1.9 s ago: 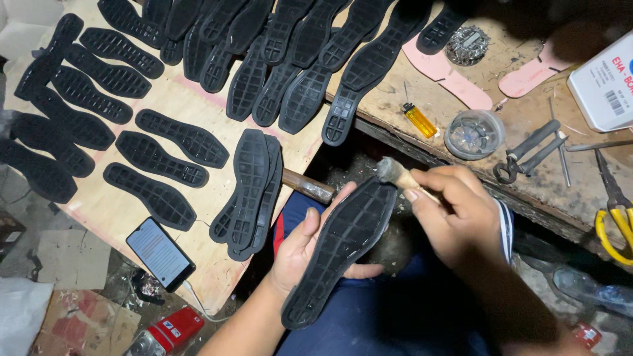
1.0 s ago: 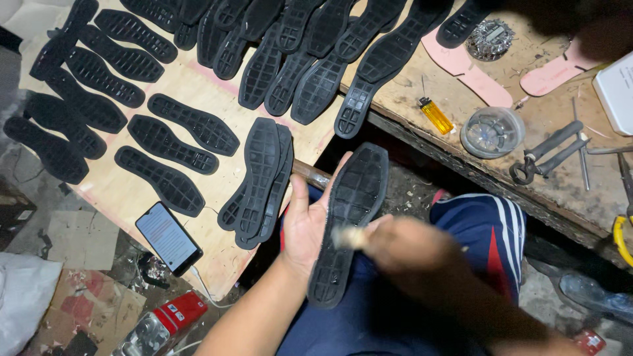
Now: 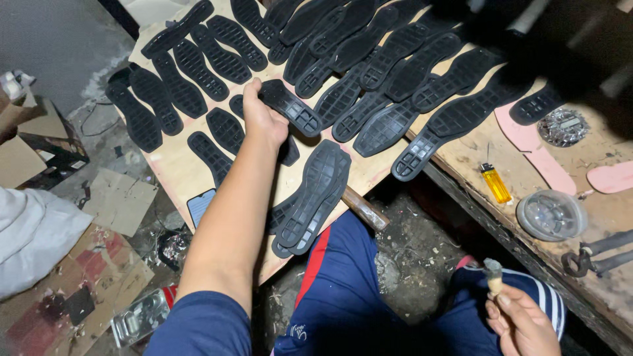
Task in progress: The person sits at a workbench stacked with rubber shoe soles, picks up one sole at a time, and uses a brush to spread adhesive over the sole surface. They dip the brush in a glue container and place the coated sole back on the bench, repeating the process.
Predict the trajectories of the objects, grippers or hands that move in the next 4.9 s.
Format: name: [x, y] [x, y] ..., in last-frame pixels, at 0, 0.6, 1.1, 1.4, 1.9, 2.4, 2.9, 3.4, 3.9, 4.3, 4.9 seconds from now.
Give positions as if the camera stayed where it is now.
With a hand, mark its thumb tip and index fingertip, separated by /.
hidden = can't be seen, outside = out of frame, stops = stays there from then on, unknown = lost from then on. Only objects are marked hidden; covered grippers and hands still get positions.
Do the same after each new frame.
black rubber shoe sole: [315, 194] [315, 194] [315, 194] [315, 194] [315, 194] [314, 196] [302, 277] [392, 282] [417, 298] [404, 288] [393, 297]
wooden-handled glue brush: [494, 283] [482, 280] [482, 276] [482, 275] [534, 265] [567, 218] [564, 212] [463, 261] [477, 234] [480, 248] [481, 246]
left hand: [253, 65]/[280, 66] [295, 136]/[296, 127] [238, 238]/[188, 226] [282, 274]/[275, 270] [334, 243]/[310, 212] [295, 242]/[277, 219] [260, 231]/[270, 213] [368, 271]/[397, 225] [392, 303]/[421, 239] [380, 283]/[412, 226] [367, 278]/[411, 243]
right hand: [496, 277]/[485, 262] [482, 278]/[470, 260] [484, 278]/[475, 263] [483, 277]/[475, 266] [535, 276]/[533, 269] [578, 230]/[576, 216] [571, 222]/[576, 210] [479, 274]/[478, 253] [471, 259]/[480, 242] [485, 267]/[492, 249] [496, 268]/[497, 250]

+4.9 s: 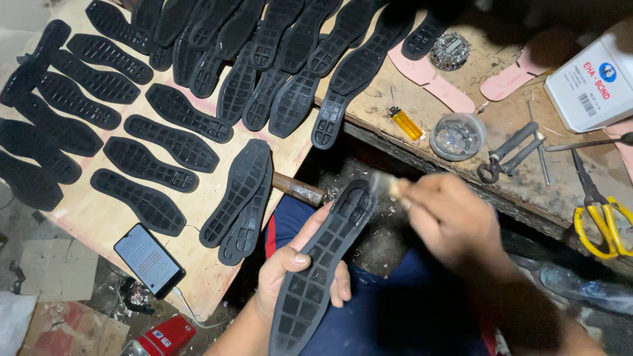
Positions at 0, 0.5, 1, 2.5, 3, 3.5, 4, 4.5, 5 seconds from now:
black rubber shoe sole: [318, 267] [316, 257] [328, 233] [335, 174] [339, 181] [359, 201] [356, 209] [349, 226] [345, 225]
wooden-handled glue brush: [396, 187] [458, 130] [412, 182] [362, 232] [344, 257] [353, 230] [343, 248] [384, 183] [378, 193]
left hand: [300, 256]/[339, 206] [289, 250]/[337, 209] [298, 235]/[345, 179] [306, 174]/[332, 124] [317, 173]/[334, 135] [312, 170]/[364, 151] [302, 185]/[357, 164] [298, 198]/[361, 174] [293, 195]/[360, 177]
right hand: [414, 202]/[409, 185] [467, 138]/[461, 128] [428, 191]/[422, 178] [374, 259]/[368, 241] [367, 271]/[357, 255] [367, 254]/[360, 236] [369, 247]/[363, 227] [392, 210]/[389, 194] [399, 199]/[397, 181]

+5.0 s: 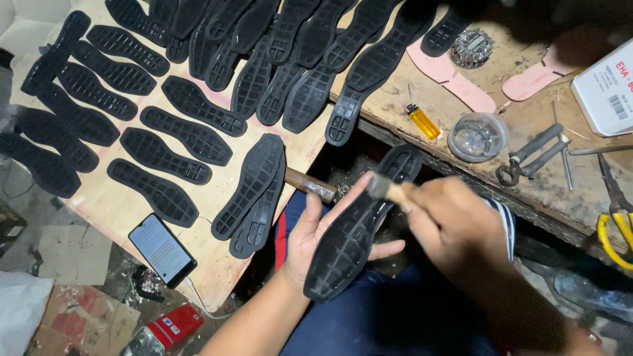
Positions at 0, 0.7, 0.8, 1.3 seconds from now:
black rubber shoe sole: [358, 223] [351, 182] [348, 182] [332, 174]
wooden-handled glue brush: [394, 192] [347, 259] [356, 250] [373, 236]
left hand: [307, 191]/[375, 176] [295, 158]/[351, 135] [292, 156]/[348, 135] [274, 152]/[329, 124]
right hand: [415, 199]/[415, 181] [372, 277]/[356, 256] [375, 269]/[361, 249] [390, 266]/[378, 247]

